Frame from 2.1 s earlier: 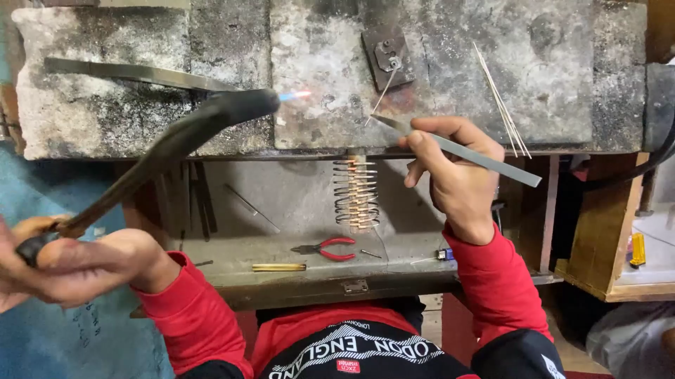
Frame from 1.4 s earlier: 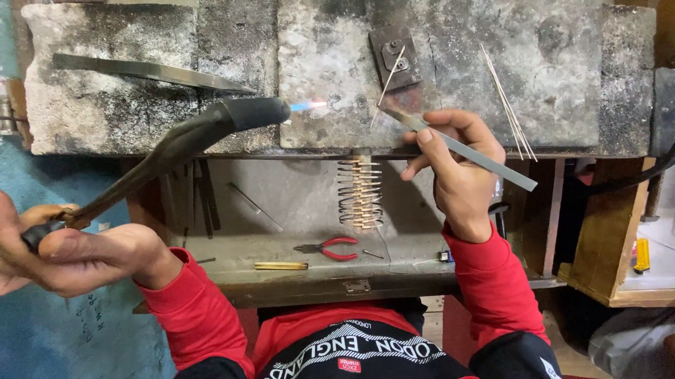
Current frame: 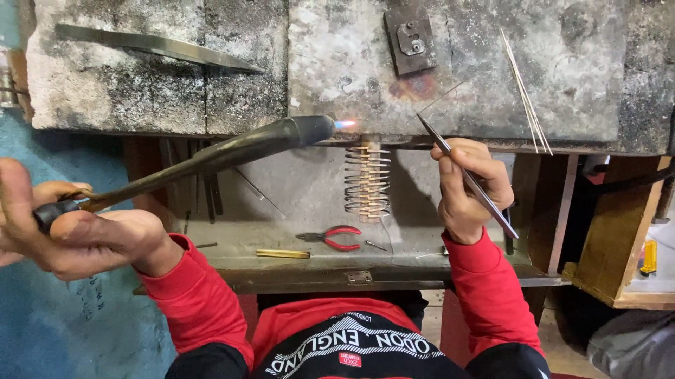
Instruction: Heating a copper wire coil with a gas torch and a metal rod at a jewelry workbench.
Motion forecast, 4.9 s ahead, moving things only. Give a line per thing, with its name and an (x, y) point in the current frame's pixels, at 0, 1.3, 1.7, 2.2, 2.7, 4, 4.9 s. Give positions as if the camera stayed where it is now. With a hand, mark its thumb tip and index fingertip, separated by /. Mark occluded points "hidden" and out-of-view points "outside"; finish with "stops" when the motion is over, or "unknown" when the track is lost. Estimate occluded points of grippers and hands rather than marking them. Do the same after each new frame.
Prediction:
gas torch: (195, 166) (231, 173) (213, 164) (227, 175) (202, 163) (223, 163) (230, 174)
steel tweezers: (467, 177) (475, 173) (475, 173) (476, 172) (476, 173) (457, 181) (452, 178)
thin solder wire: (440, 98) hidden hidden hidden hidden (402, 111) (398, 113)
left hand: (63, 226)/(13, 171) (121, 208)/(86, 138) (106, 206)/(65, 139) (115, 207)/(79, 141) (80, 214)/(39, 145) (111, 202)/(78, 138) (118, 206)/(90, 138)
right hand: (447, 158)/(457, 158) (455, 159)/(468, 156) (455, 157)/(467, 156) (454, 157)/(466, 155) (455, 158)/(467, 156) (424, 172)/(436, 165) (420, 170)/(431, 164)

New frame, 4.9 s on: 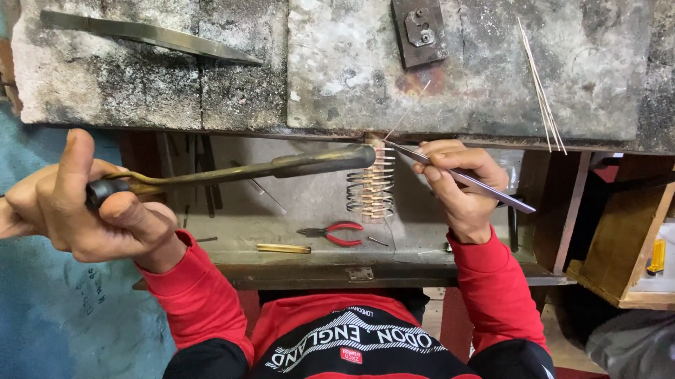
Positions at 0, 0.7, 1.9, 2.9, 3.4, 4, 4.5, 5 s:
gas torch: (230, 174) (233, 173) (193, 157) (228, 172) (230, 174) (232, 173) stops
thin solder wire: (407, 112) (403, 116) (419, 110) (392, 131) stops
left hand: (111, 210)/(81, 137) (117, 209)/(82, 138) (68, 219)/(14, 152) (108, 208)/(76, 137) (115, 209)/(85, 136) (116, 205)/(84, 139) (117, 208)/(88, 137) (117, 211)/(90, 137)
right hand: (427, 168)/(439, 162) (429, 168)/(439, 163) (443, 165)/(453, 160) (427, 172)/(438, 165) stops

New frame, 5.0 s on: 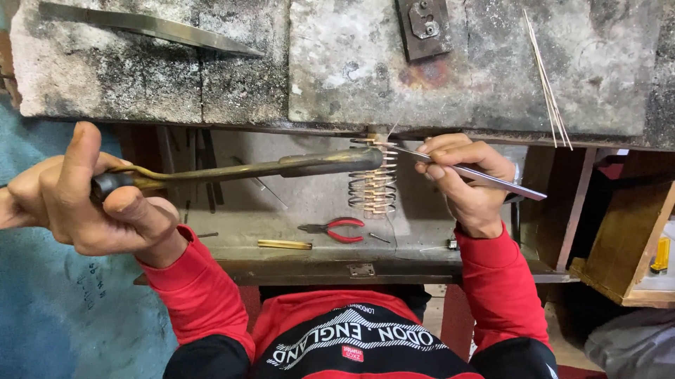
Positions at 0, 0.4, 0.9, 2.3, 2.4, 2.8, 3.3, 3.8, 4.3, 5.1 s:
gas torch: (236, 171) (235, 169) (235, 172) (212, 170) (219, 175) (233, 173) (238, 177) (238, 175) (240, 184) (241, 182)
thin solder wire: (392, 130) (395, 126) (404, 116) (416, 114) (418, 115) (404, 132) (401, 134) (399, 133) stops
left hand: (116, 205)/(88, 130) (113, 202)/(85, 131) (113, 206)/(82, 133) (82, 214)/(45, 143) (94, 217)/(57, 142) (115, 217)/(81, 140) (120, 217)/(87, 142) stops

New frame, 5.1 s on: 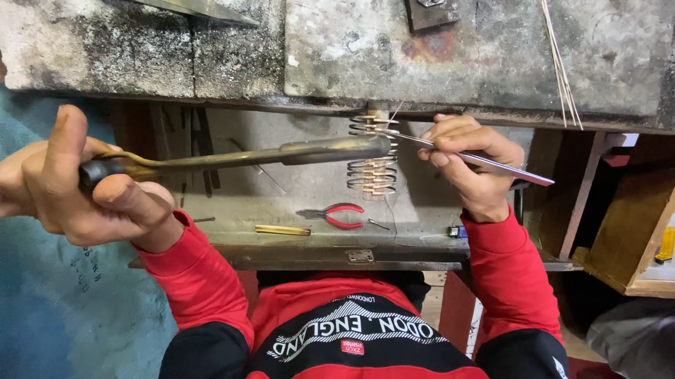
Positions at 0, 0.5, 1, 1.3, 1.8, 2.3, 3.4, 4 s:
gas torch: (234, 159) (229, 152) (231, 158) (229, 156) (230, 160) (213, 145) (187, 127) (188, 134)
steel tweezers: (472, 158) (471, 159) (470, 160) (471, 161) (472, 163) (479, 158) (530, 97) (523, 100)
thin solder wire: (395, 113) (391, 117) (392, 115) (391, 115) (390, 117) (413, 92) (438, 29) (438, 29)
left hand: (105, 189)/(70, 113) (102, 187)/(64, 110) (98, 188)/(70, 112) (98, 190)/(64, 113) (101, 192)/(67, 113) (88, 192)/(49, 119) (40, 195)/(2, 125) (46, 192)/(11, 123)
right hand: (432, 155)/(442, 147) (430, 157)/(440, 150) (428, 157)/(439, 149) (428, 158)/(437, 150) (425, 159)/(435, 151) (441, 156)/(453, 145) (497, 73)/(493, 62) (487, 74)/(490, 69)

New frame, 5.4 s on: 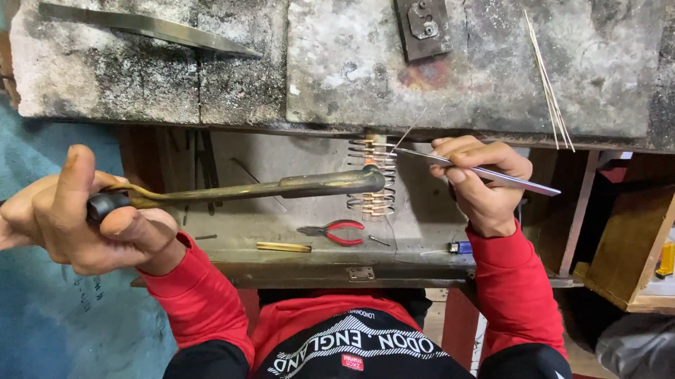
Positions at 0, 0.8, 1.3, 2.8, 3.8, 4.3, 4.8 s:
gas torch: (236, 192) (233, 191) (232, 188) (235, 188) (209, 180) (208, 181) (227, 193)
left hand: (111, 226)/(82, 151) (107, 222)/(80, 149) (107, 220)/(78, 146) (109, 218)/(83, 149) (76, 221)/(38, 152) (76, 222)/(38, 153) (97, 222)/(76, 151)

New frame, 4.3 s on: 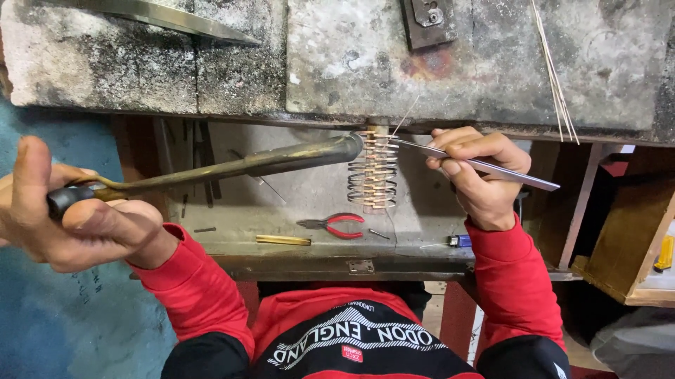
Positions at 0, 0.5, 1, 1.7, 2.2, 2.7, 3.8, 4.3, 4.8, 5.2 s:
gas torch: (207, 173) (226, 185) (216, 182) (227, 185) (222, 181) (230, 183) (231, 183) (231, 182) (233, 182) (237, 181)
thin solder wire: (405, 117) (404, 123) (409, 120) (406, 124) (398, 129) (398, 129) (393, 132) (391, 134) (389, 135) (395, 130)
left hand: (71, 213)/(31, 142) (93, 214)/(70, 140) (82, 216)/(58, 141) (100, 212)/(69, 140) (88, 213)/(62, 137) (98, 214)/(72, 138) (102, 211)/(77, 137) (99, 211)/(75, 138) (103, 211)/(78, 137) (108, 210)/(85, 137)
right hand: (444, 165)/(455, 155) (448, 165)/(459, 158) (450, 164)/(461, 157) (450, 165)/(459, 158) (441, 167)/(453, 160) (441, 168)/(453, 161) (437, 170)/(446, 163) (435, 173)/(443, 165) (434, 172)/(442, 167) (440, 169)/(448, 162)

